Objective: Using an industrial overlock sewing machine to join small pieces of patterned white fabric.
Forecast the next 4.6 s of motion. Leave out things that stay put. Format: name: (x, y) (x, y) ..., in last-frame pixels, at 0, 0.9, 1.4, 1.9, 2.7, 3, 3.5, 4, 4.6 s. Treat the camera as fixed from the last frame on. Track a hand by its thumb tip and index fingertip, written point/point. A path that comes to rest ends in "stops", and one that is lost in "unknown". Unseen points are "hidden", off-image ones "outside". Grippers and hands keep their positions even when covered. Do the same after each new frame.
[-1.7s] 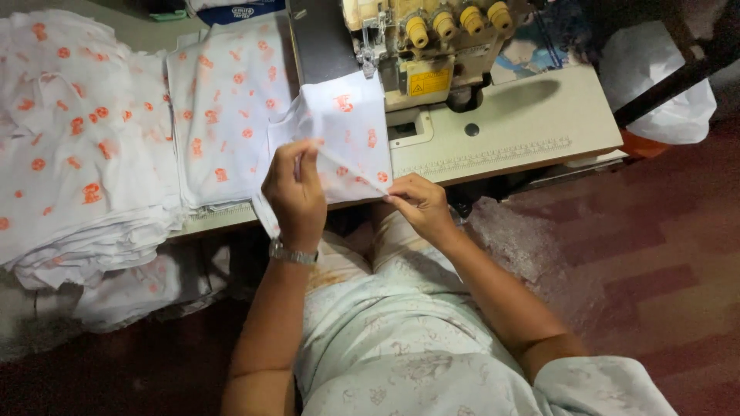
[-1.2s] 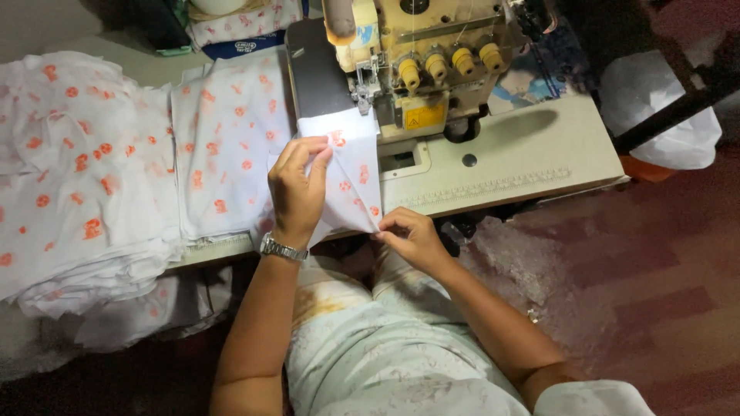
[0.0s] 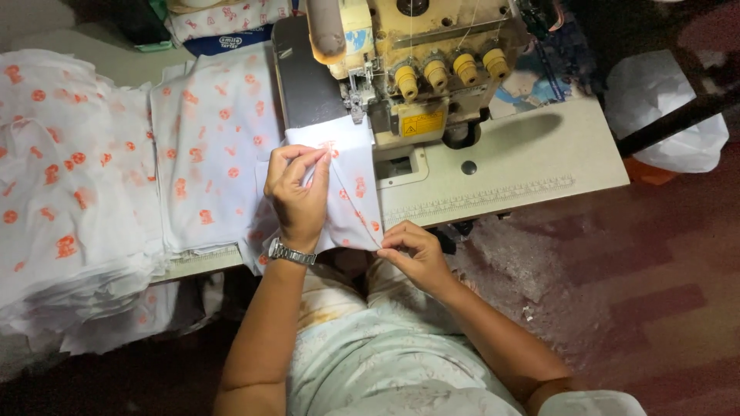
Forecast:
white fabric piece with orange print: (339, 191) (337, 181) (335, 167) (339, 146) (329, 122) (325, 113) (316, 99) (311, 92) (306, 98)
left hand: (326, 153)/(324, 150) (324, 139)/(323, 137) (322, 127)/(311, 133) (324, 130)/(317, 116) (317, 131)/(310, 109) (312, 126)/(307, 104) (306, 112)/(299, 90) (303, 106)/(291, 90) (294, 91)/(285, 90)
right hand: (377, 251)/(379, 248) (374, 244)/(376, 239) (371, 230)/(374, 226) (368, 211)/(373, 207) (367, 176)/(372, 172) (367, 162)/(371, 160) (364, 146)/(362, 142) (363, 144)/(360, 128) (371, 210)/(370, 201)

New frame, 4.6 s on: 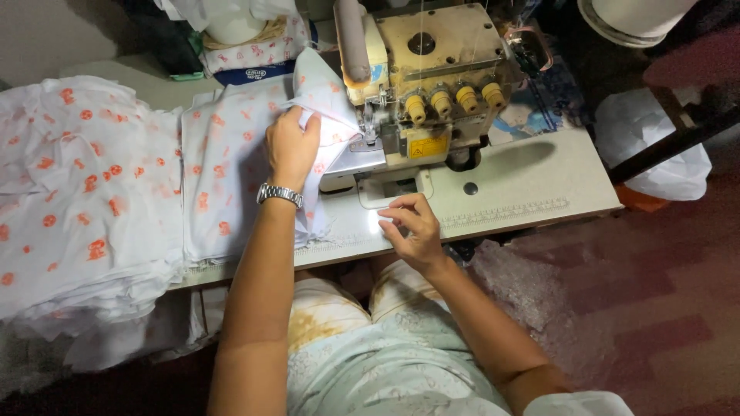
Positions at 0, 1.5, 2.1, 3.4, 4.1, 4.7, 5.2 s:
white fabric piece with orange print: (324, 121) (338, 212) (365, 204) (309, 284) (316, 206) (339, 230) (344, 231)
left hand: (315, 115)/(306, 115) (313, 210)/(314, 202) (344, 215)/(329, 193) (250, 267)/(275, 240) (247, 170)/(240, 143) (344, 175)/(341, 173) (341, 176)/(339, 183)
right hand: (381, 221)/(380, 213) (349, 192)/(346, 169) (392, 156)/(386, 143) (342, 275)/(328, 248) (364, 168)/(366, 162) (363, 176)/(373, 158) (362, 175)/(367, 158)

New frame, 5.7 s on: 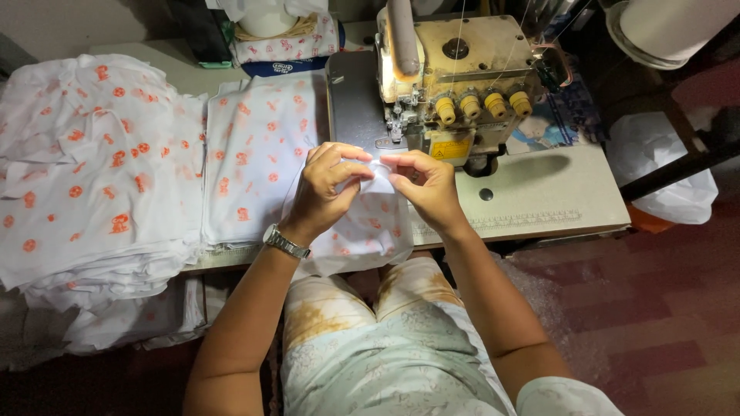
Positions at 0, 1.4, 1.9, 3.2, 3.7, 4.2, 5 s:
white fabric piece with orange print: (364, 222) (366, 222) (357, 213) (362, 220) (349, 208) (357, 232) (340, 213)
left hand: (364, 174)/(369, 179) (376, 166)/(376, 163) (370, 168)/(366, 162) (386, 152)/(389, 150) (359, 123)/(358, 126) (385, 157)/(380, 157) (320, 119)/(323, 119)
right hand: (387, 177)/(384, 159) (383, 166)/(391, 163) (393, 156)/(400, 152) (388, 167)/(405, 154) (361, 218)/(379, 193) (365, 221)/(377, 215) (388, 251)/(396, 254)

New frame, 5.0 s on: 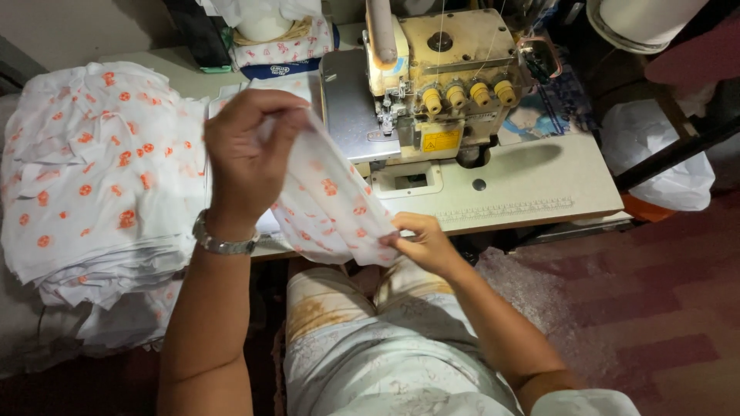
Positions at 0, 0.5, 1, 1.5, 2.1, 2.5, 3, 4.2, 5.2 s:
white fabric piece with orange print: (327, 199) (356, 192) (348, 242) (352, 203) (354, 202) (353, 203) (354, 202) (359, 198) (361, 199)
left hand: (300, 105)/(303, 106) (224, 144)/(230, 147) (193, 165)/(196, 161) (343, 101)/(345, 101) (370, 115)/(367, 114) (372, 121)/(369, 120) (376, 123)/(373, 124) (377, 111)/(379, 110) (384, 122)/(386, 124)
right hand: (379, 239)/(386, 241) (451, 186)/(455, 192) (424, 255)/(437, 256) (398, 280)/(409, 281) (379, 175)/(394, 167) (373, 167)/(379, 163) (382, 165)/(387, 162) (391, 182)/(404, 177) (392, 210)/(404, 205)

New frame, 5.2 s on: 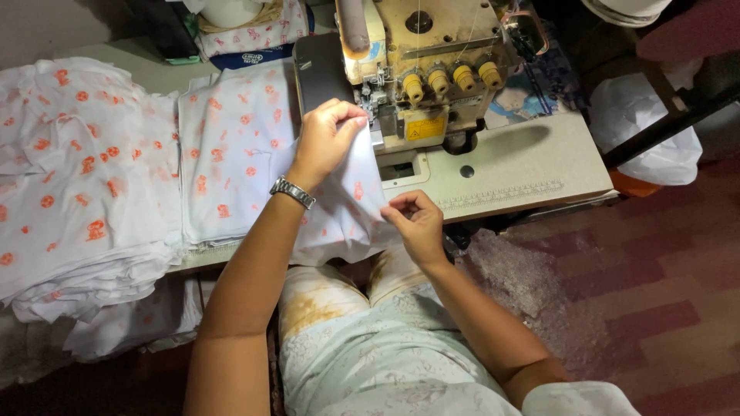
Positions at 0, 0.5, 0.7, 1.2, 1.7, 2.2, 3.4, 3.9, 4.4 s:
white fabric piece with orange print: (345, 199) (352, 203) (355, 201) (356, 197) (357, 199) (337, 195) (326, 202) (322, 201) (307, 196)
left hand: (364, 116)/(366, 117) (366, 129)/(354, 130) (366, 136)/(360, 138) (366, 148)/(361, 124) (364, 150)/(358, 129) (290, 193)/(279, 195) (376, 302)/(370, 279) (311, 242)/(318, 228) (299, 214)/(307, 204)
right hand: (378, 208)/(390, 202) (376, 216)/(387, 210) (378, 216)/(388, 212) (381, 206)/(392, 202) (383, 204)/(392, 200) (372, 232)/(365, 224) (368, 248)/(353, 259) (361, 240)/(370, 235) (307, 216)/(303, 208)

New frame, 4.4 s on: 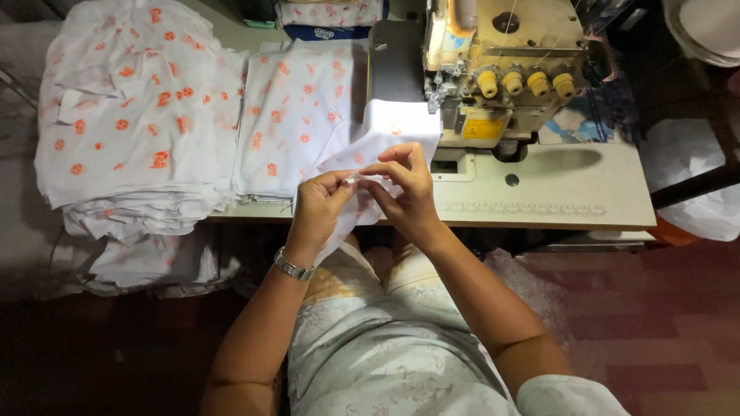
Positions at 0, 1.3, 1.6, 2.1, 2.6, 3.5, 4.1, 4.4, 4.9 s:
white fabric piece with orange print: (368, 162) (365, 161) (371, 154) (368, 169) (372, 192) stops
left hand: (355, 178)/(363, 171) (346, 169)/(345, 170) (351, 174)/(350, 173) (363, 210)/(360, 214) (418, 288)/(409, 290) (421, 292)/(406, 293) (420, 294)/(408, 294) (419, 297)/(408, 297) (414, 299)/(405, 300)
right hand: (364, 180)/(365, 171) (349, 175)/(358, 159) (353, 178)/(358, 175) (423, 162)/(428, 151) (428, 161)/(448, 148) (423, 170)/(431, 166) (423, 171)/(433, 169) (415, 186)/(423, 186) (418, 216)/(422, 213)

